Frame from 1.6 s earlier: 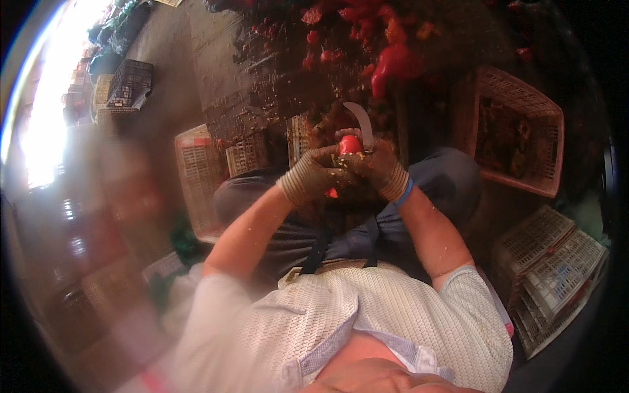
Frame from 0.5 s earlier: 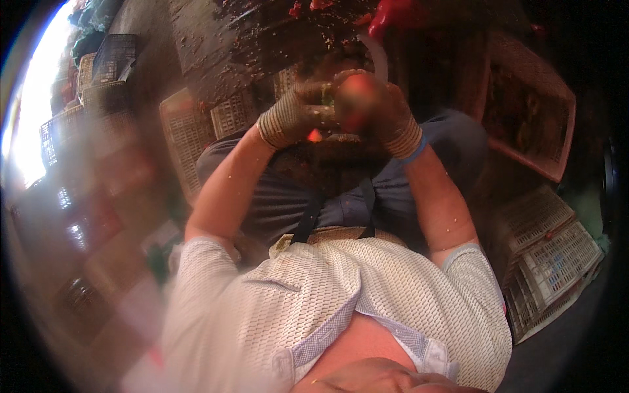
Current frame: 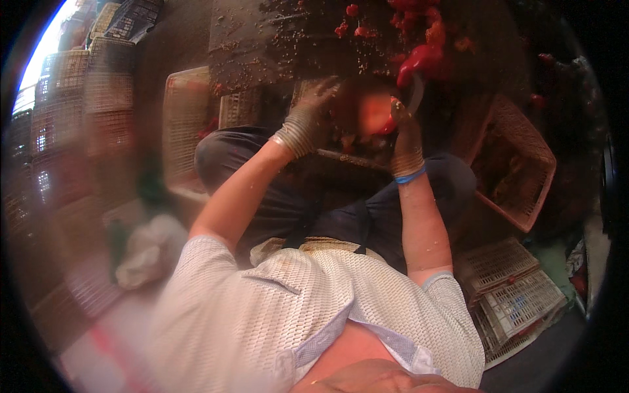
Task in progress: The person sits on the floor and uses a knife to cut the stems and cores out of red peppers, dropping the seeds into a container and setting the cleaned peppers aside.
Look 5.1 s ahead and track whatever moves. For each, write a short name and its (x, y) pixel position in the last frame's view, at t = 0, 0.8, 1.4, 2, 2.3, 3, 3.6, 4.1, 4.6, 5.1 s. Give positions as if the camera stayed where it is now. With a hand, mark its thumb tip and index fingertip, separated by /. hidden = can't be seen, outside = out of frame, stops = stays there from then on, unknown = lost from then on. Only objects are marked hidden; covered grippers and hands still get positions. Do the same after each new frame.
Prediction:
curved knife: (416, 96) (379, 106) (424, 93) (428, 89) (388, 89) (418, 92) (362, 100) (356, 102) (341, 112) (343, 109)
small red pepper: (377, 114) (160, 133) hidden hidden hidden hidden hidden hidden hidden hidden
large red pepper: (423, 62) (423, 62) (423, 62) (377, 57) (372, 68) (293, 64) (196, 151) hidden hidden hidden
left hand: (345, 122)/(352, 92) (169, 133)/(150, 124) (402, 66)/(395, 51) (371, 53)/(366, 58) (361, 87)/(356, 83) (271, 62)/(294, 54) (165, 157)/(155, 153) (310, 9)/(309, 2) outside outside
right hand: (398, 105)/(394, 94) (360, 116)/(352, 121) (403, 96)/(402, 94) (401, 93)/(395, 96) (370, 105)/(374, 96) (397, 109)/(387, 101) (348, 122)/(353, 114) (351, 119)/(360, 112) (339, 125)/(342, 123) (343, 124)/(345, 127)

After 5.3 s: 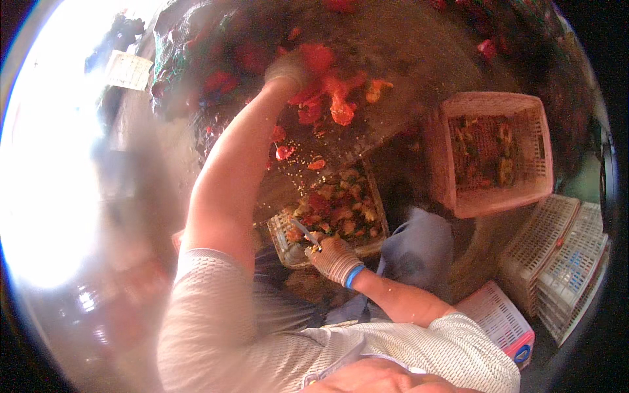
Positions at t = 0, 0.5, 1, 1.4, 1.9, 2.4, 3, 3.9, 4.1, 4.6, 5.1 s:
curved knife: (307, 233) (307, 221) (329, 207) (338, 206) (312, 214) (313, 219) (317, 212) (326, 204) (329, 200) (329, 219) (326, 225)
split red pepper: (314, 59) (228, 101) (253, 190) (189, 248) hidden hidden hidden hidden hidden hidden hidden
red pepper with green stem: hidden hidden hidden hidden hidden hidden hidden (254, 178) (289, 218) (318, 242) (318, 261)
left hand: (311, 69)/(302, 63) (224, 117)/(223, 101) (247, 212)/(250, 204) (190, 265)/(186, 256) (208, 236)/(204, 224) (303, 88)/(304, 80) (236, 119)/(228, 110) (250, 186)/(261, 175) (260, 216)/(283, 207) (314, 247)/(318, 235) (285, 225)/(319, 217)
right hand: (308, 251)/(313, 241) (306, 242)/(313, 238) (323, 229)/(338, 226) (332, 225)/(337, 218) (309, 235)/(321, 233) (307, 241)/(315, 241) (311, 233)/(318, 229) (312, 226)/(321, 209) (314, 227)/(317, 208) (314, 246)/(317, 234) (314, 253)/(312, 240)

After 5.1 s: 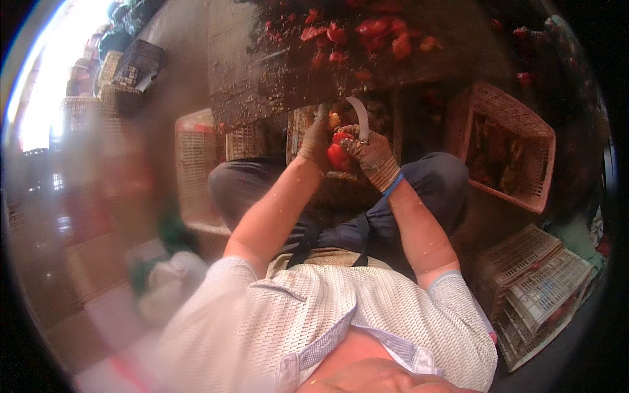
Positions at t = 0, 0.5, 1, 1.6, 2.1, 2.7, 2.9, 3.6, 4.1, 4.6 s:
curved knife: (362, 118) (381, 107) (366, 116) (362, 116) (352, 120) (363, 117) (362, 116) (364, 116) (350, 116) (347, 116)
red pepper with green stem: (340, 151) (353, 132) (187, 156) hidden hidden hidden hidden hidden hidden hidden
glossy red pepper piece: (374, 28) (374, 28) (374, 28) (374, 28) (374, 28) (375, 29) (364, 20) (173, 165) hidden hidden
left hand: (326, 102)/(356, 110) (349, 141)/(346, 133) (187, 157)/(188, 148) (368, 32)/(367, 28) (333, 30)/(337, 20) (374, 52)/(368, 49) (345, 48)/(345, 40) (177, 180)/(171, 173) (293, 54)/(295, 47) (400, 33)/(390, 22)
right hand: (341, 139)/(340, 131) (356, 128)/(359, 120) (346, 133)/(346, 130) (346, 132)/(345, 132) (335, 135)/(334, 141) (347, 130)/(346, 130) (345, 132)/(345, 132) (345, 136)/(344, 132) (337, 136)/(336, 135) (332, 129)/(329, 139)

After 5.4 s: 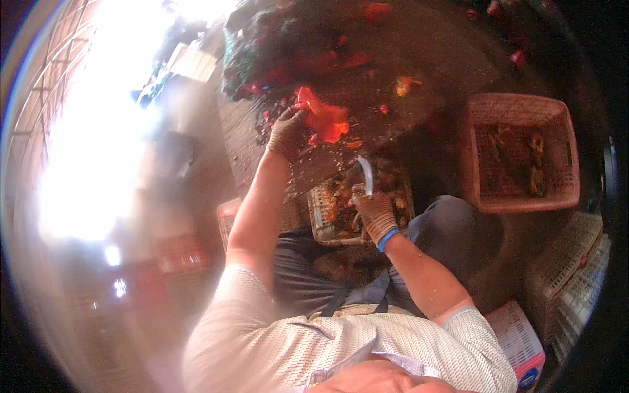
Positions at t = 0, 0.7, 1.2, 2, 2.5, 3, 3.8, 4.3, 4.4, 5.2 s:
curved knife: (368, 174) (372, 177) (368, 183) (367, 183) (370, 190) (367, 190) (334, 198) (343, 196) (347, 189) (364, 188)
red-orange pepper pieces: (323, 116) (210, 217) hidden hidden hidden hidden hidden hidden hidden hidden
torn red pepper pieces: (310, 115) (310, 115) (310, 115) (262, 126) (227, 253) hidden hidden hidden hidden hidden
yellow-orange pepper top: (405, 85) (405, 85) (405, 85) (405, 85) (405, 85) (405, 85) (405, 85) (366, 105) (335, 111) (352, 211)
left hand: (306, 108)/(309, 102) (205, 222)/(207, 206) (264, 179)/(266, 172) (266, 121)/(271, 117) (228, 247)/(229, 245) (241, 211)/(241, 204) (354, 81)/(359, 72) (371, 99)/(371, 93) (340, 110)/(340, 102) (321, 187)/(319, 179)
right hand: (353, 199)/(361, 202) (360, 196)/(359, 194) (358, 203)/(361, 202) (358, 205)/(360, 203) (363, 207)/(364, 206) (358, 206)/(362, 211) (331, 216)/(334, 220) (333, 214)/(334, 218) (336, 208)/(337, 212) (355, 206)/(362, 199)

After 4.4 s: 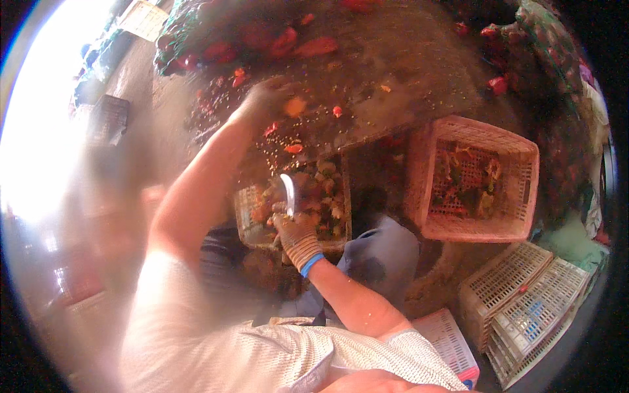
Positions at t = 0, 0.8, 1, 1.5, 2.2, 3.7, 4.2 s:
curved knife: (290, 194) (310, 195) (304, 198) (294, 187) (304, 184) (307, 193) (306, 189)
yellow-orange pepper top: (295, 106) (295, 218) (290, 215) hidden hidden hidden hidden
small red pepper scraps: (275, 122) (275, 122) (275, 122) (292, 128) (259, 159) stops
flat red pepper piece: (316, 46) (316, 46) (316, 46) (316, 46) hidden (295, 140) (281, 143)
round red bell pepper: (282, 42) (282, 42) (282, 42) (282, 42) (282, 42) (264, 129) (246, 197)
left hand: (300, 103)/(302, 91) (262, 192)/(260, 179) (208, 123)/(198, 111) (282, 127)/(296, 115) (327, 80)/(334, 68) (269, 134)/(259, 119) (251, 178)/(264, 175)
right hand: (275, 214)/(275, 216) (296, 213)/(305, 204) (286, 215)/(303, 212) (276, 205)/(284, 194) (284, 204)/(278, 204) (291, 211)/(290, 208) (295, 210)/(295, 199)

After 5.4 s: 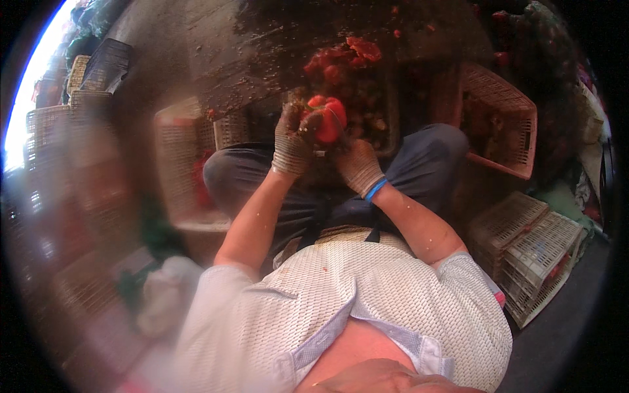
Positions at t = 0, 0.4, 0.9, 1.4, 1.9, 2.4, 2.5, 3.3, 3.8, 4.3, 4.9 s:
curved knife: hidden (358, 139) (383, 117) (379, 115) (397, 98) (395, 92) (395, 92) (374, 97) (389, 121) (387, 108) (384, 111)
round red bell pepper: (324, 119) (300, 117) (358, 136) (352, 139) (366, 129) (366, 112) (368, 113) (363, 116) (370, 140) (329, 139) (177, 175)
left hand: (314, 113)/(314, 109) (288, 99)/(305, 99) (351, 123)/(351, 120) (359, 126)/(359, 123) (353, 115)/(364, 108) (338, 98)/(358, 95) (320, 94)/(335, 93) (367, 102)/(368, 107) (335, 110)/(339, 103) (325, 126)/(341, 114) (180, 172)/(176, 167)
right hand: (334, 146)/(333, 139) (345, 161)/(344, 150) (368, 143)/(362, 136) (358, 133)/(357, 110) (377, 132)/(372, 113) (388, 127)/(367, 119) (399, 124)/(370, 115) (359, 131)/(374, 101) (372, 144)/(373, 135) (364, 137)/(365, 123) (363, 139)/(360, 130)

